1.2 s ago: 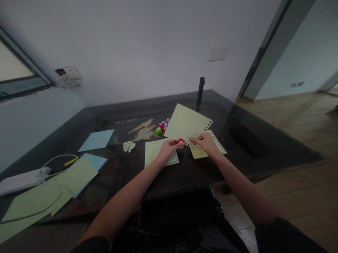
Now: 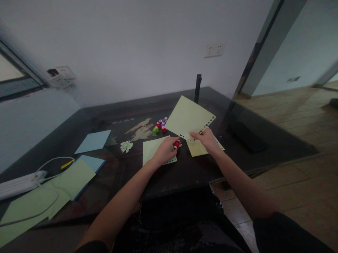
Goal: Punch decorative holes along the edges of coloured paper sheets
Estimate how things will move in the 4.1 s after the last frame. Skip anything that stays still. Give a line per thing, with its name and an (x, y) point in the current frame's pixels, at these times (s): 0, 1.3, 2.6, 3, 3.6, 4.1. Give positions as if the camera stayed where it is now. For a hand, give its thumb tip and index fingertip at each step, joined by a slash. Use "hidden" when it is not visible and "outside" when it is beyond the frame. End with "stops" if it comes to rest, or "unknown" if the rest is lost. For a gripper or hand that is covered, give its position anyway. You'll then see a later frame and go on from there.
light green punched paper sheet: (189, 118) (214, 105) (219, 113) (196, 130) (201, 132) (203, 140)
red craft punch: (176, 145) (177, 141) (182, 124) stops
left hand: (176, 149)/(182, 138) (180, 143)/(180, 138) (179, 120)/(181, 120) (180, 134)/(180, 134) (187, 138)/(184, 135) (190, 145)/(189, 143)
right hand: (190, 133)/(190, 131) (207, 121)/(207, 120) (215, 128)/(214, 126) (203, 137)/(202, 136) (214, 133)/(213, 127) (216, 139)/(215, 135)

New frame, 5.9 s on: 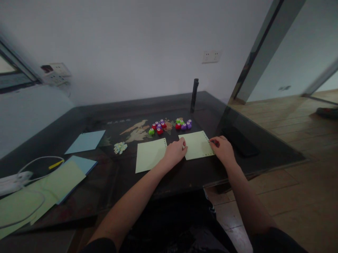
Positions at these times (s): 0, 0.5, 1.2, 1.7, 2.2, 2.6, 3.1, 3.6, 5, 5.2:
light green punched paper sheet: (151, 154) (151, 154) (151, 154) (151, 154) (151, 155) (148, 149) (153, 137) (148, 130) (125, 120) (126, 121)
left hand: (186, 148)/(185, 146) (144, 140)/(145, 139) (152, 151)/(151, 142) (152, 151)/(150, 141) (151, 151)/(151, 141) (145, 143)/(143, 137) (148, 146)/(147, 150) (146, 141)/(146, 146) (133, 133)/(135, 135) (133, 133)/(135, 135)
right hand: (211, 143)/(210, 142) (188, 135)/(185, 134) (160, 147)/(160, 138) (160, 148)/(160, 139) (164, 141)/(164, 140) (164, 136)/(165, 136) (169, 126)/(172, 125) (163, 138)/(164, 136) (151, 132)/(152, 129) (148, 133)/(151, 130)

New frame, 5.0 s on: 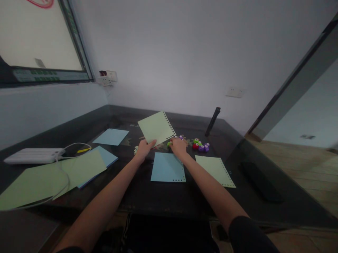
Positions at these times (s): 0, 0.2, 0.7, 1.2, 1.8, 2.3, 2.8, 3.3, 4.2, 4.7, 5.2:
light green punched paper sheet: (157, 129) (157, 129) (158, 129) (158, 129) (177, 138) (179, 139) (180, 140) (182, 141) stops
green craft punch: (170, 144) (170, 144) (170, 144) (170, 143) (193, 159) stops
left hand: (157, 141)/(156, 143) (157, 141)/(156, 143) (157, 141)/(157, 143) (158, 141)/(158, 143) (180, 151)/(179, 151) (181, 155)/(180, 155) (181, 156)/(181, 156) (182, 157)/(181, 157) (182, 159)/(182, 159) stops
right hand: (170, 144)/(171, 142) (167, 144)/(169, 142) (165, 146)/(169, 142) (168, 146)/(171, 142) (193, 159)/(191, 153) (192, 161)/(192, 155) (191, 161)/(192, 156) (191, 161)/(193, 157) (190, 163)/(191, 158) (190, 164)/(191, 158) (192, 161)/(193, 159)

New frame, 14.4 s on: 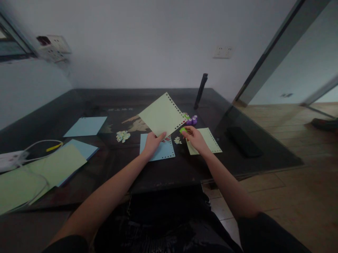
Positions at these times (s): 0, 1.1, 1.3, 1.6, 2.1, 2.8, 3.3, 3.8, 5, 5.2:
light green punched paper sheet: (163, 115) (161, 117) (160, 117) (160, 117) (163, 120) (175, 130) (192, 127) (202, 139) stops
green craft punch: (183, 131) (202, 112) (193, 114) (187, 124) stops
left hand: (166, 133)/(167, 135) (165, 132)/(166, 135) (164, 132)/(165, 135) (164, 132)/(165, 134) (166, 133)/(166, 134) (165, 131)/(165, 133) (181, 126)/(175, 117) (190, 138)/(188, 136) (190, 141)/(188, 139) (190, 141)/(188, 139)
right hand: (182, 131)/(182, 130) (200, 112)/(201, 110) (191, 116)/(192, 113) (185, 125)/(185, 123) (188, 120)/(188, 116) (188, 129)/(189, 128) (205, 128)/(206, 126) (214, 137)/(212, 131) (214, 141)/(210, 135) (214, 141)/(210, 136)

